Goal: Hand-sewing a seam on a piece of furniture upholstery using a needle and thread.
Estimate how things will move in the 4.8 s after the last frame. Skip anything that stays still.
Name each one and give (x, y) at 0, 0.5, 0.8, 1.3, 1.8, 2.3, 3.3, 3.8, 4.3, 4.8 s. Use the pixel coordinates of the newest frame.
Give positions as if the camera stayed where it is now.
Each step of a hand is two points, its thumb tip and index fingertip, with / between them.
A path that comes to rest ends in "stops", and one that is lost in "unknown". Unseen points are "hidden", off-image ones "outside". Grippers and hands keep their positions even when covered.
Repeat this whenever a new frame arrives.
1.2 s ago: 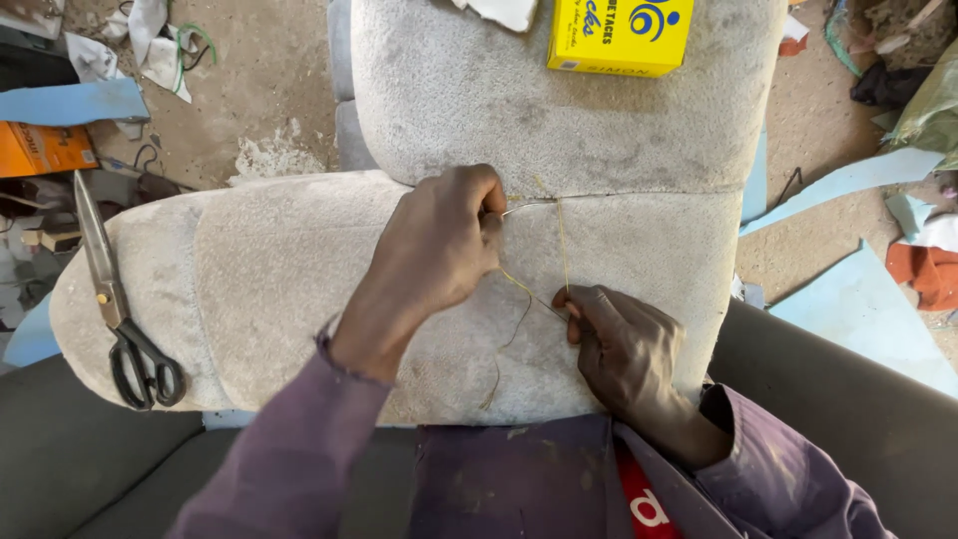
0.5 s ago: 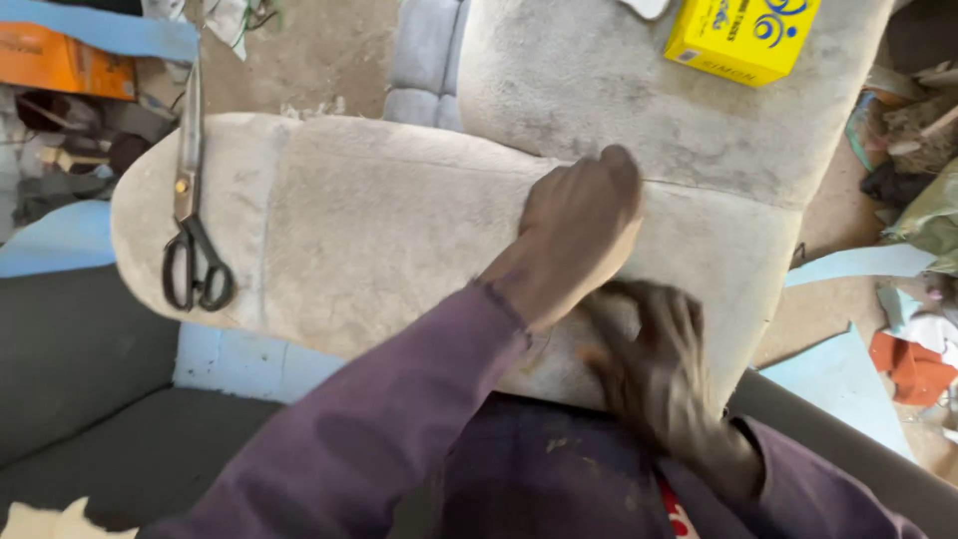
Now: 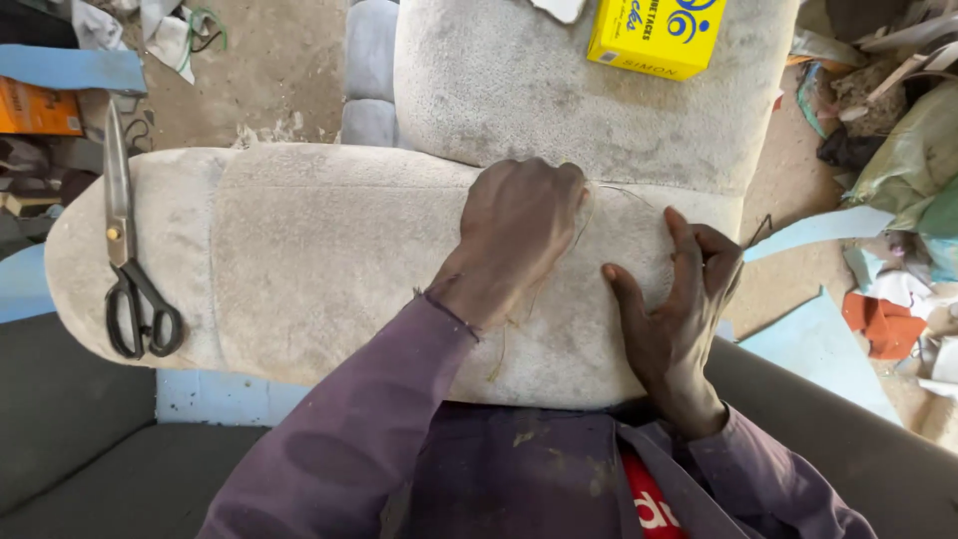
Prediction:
curved metal needle: (617, 189) (612, 179) (690, 200) (838, 239) (466, 332) (570, 173) (567, 174) (608, 181) (636, 172) (647, 179)
yellow sewing thread: (509, 323) (531, 301) (527, 302) (568, 211) (572, 309) (563, 295) (556, 289) (552, 307) (552, 311) (554, 285)
left hand: (561, 189)/(560, 211) (570, 171)/(567, 159) (606, 171)/(607, 179) (704, 221)/(743, 180) (493, 322)/(516, 339) (534, 198)/(544, 193) (532, 189)/(541, 194) (558, 198)/(548, 198) (579, 185)/(586, 176) (601, 180)/(592, 164)
right hand: (606, 260)/(671, 211) (624, 177)/(632, 176) (632, 166)/(647, 177) (802, 202)/(796, 211) (653, 203)/(616, 201) (610, 256)/(587, 253) (594, 259)/(571, 261) (539, 385)/(540, 349) (591, 366)/(588, 345) (641, 167)/(655, 169)

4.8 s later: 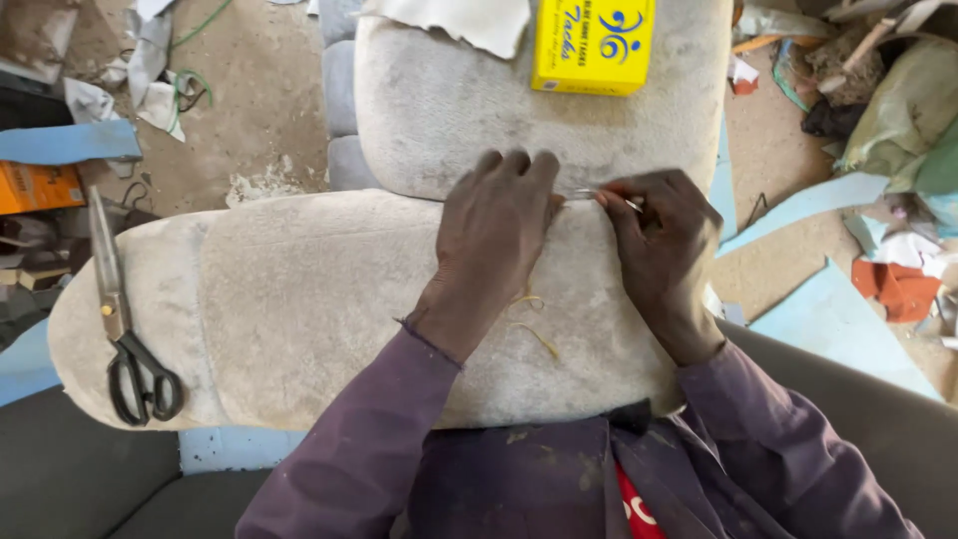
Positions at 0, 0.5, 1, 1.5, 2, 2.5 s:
curved metal needle: (602, 195) (570, 244) (532, 305) (530, 249) (528, 197) (532, 196)
yellow sewing thread: (528, 307) (531, 340) (559, 253) (572, 316) (544, 297) (541, 297)
left hand: (559, 200)/(548, 186) (649, 177)/(657, 167) (559, 335)/(585, 348) (487, 231)/(498, 216) (494, 210)/(506, 203) (500, 208)/(511, 203)
right hand: (594, 184)/(607, 184) (683, 196)/(673, 185) (587, 291)/(547, 277) (613, 264)/(584, 260) (598, 279)/(568, 272) (592, 282)/(565, 273)

